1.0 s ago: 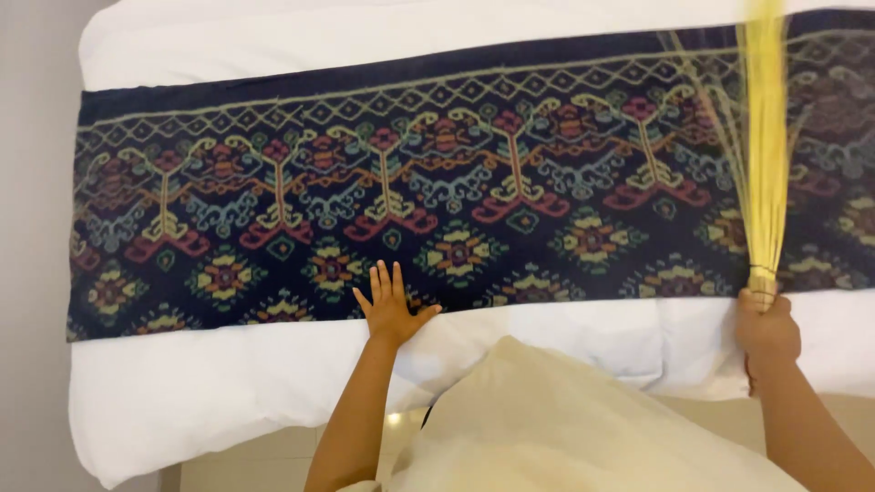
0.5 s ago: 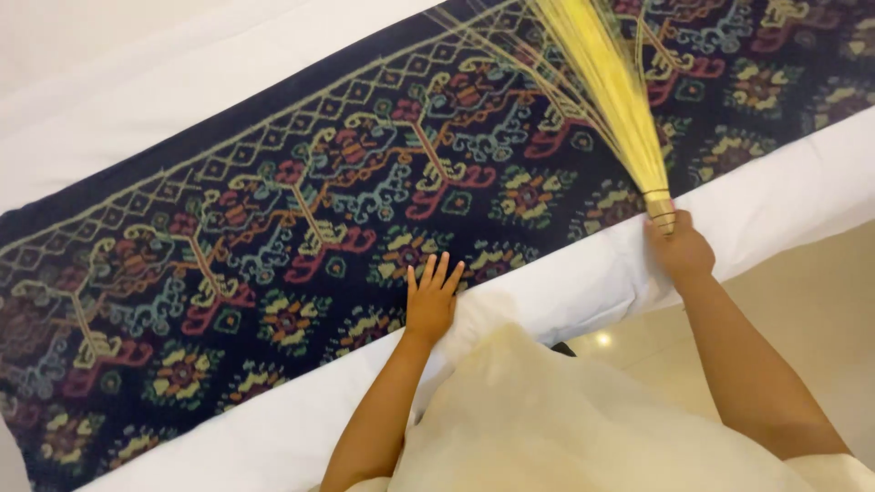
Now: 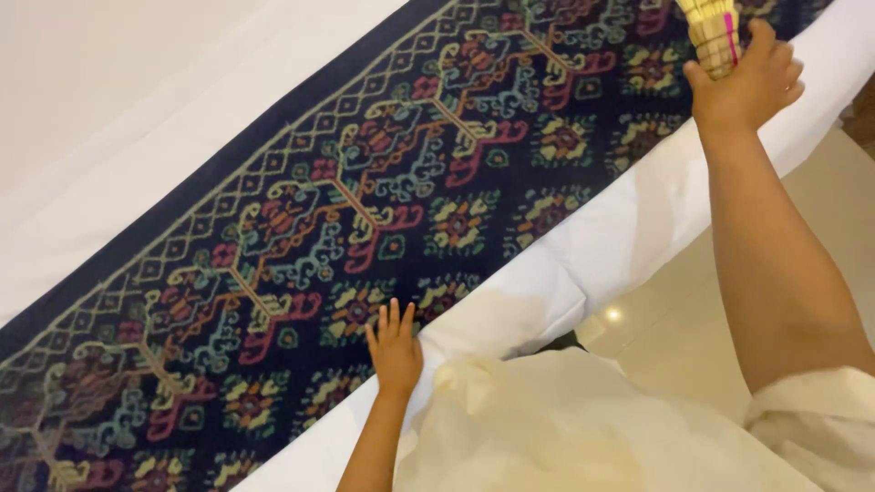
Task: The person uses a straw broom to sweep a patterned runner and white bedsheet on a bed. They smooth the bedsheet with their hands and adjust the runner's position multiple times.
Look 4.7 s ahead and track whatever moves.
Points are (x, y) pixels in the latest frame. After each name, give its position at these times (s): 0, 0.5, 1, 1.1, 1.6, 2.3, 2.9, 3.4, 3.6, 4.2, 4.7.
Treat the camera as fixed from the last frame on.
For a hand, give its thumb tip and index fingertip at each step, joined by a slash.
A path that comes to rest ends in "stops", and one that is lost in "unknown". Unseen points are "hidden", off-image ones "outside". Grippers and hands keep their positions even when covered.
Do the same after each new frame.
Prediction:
yellow straw broom: (704, 11) (647, 11) (647, 11) (647, 11) (647, 11) (647, 11) hidden hidden hidden hidden hidden
navy patterned bed runner: (355, 219) (413, 179) (418, 205) (417, 209) (420, 221) (387, 224) (421, 184) (421, 184) (421, 184) (333, 274) (307, 288)
left hand: (412, 340)/(408, 304) (382, 385)/(386, 382) (496, 253)/(506, 257) (490, 284)/(499, 288) (416, 367)/(422, 364) (380, 381)/(388, 381) (371, 328)/(331, 324) (336, 376)/(290, 368) (274, 440)/(231, 450) outside outside
right hand: (694, 65)/(752, 27) (673, 137)/(663, 142) (673, 136)/(661, 143) (671, 146)/(662, 152) (684, 147)/(688, 157) (559, 191)/(552, 155) (479, 219)/(468, 178) (422, 336)/(393, 299) (435, 340)/(398, 301) (385, 416)/(340, 407) (363, 421)/(342, 429)

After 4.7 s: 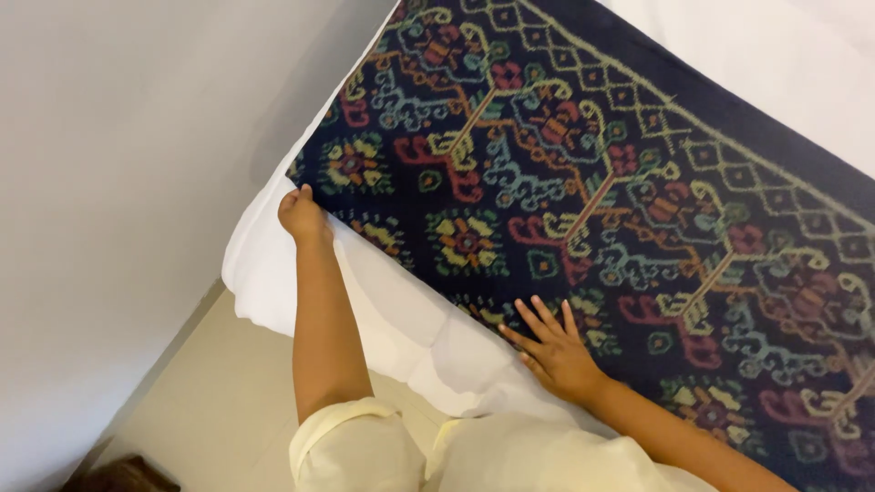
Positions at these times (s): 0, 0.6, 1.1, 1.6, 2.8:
left hand: (304, 184)/(304, 188) (471, 209)/(450, 168) (420, 171)/(384, 138) (409, 126)/(371, 107) (610, 98)/(596, 52)
right hand: (521, 354)/(501, 330) (511, 344)/(492, 317) (570, 264)/(585, 224) (612, 199)/(635, 161) (609, 213)/(636, 176)

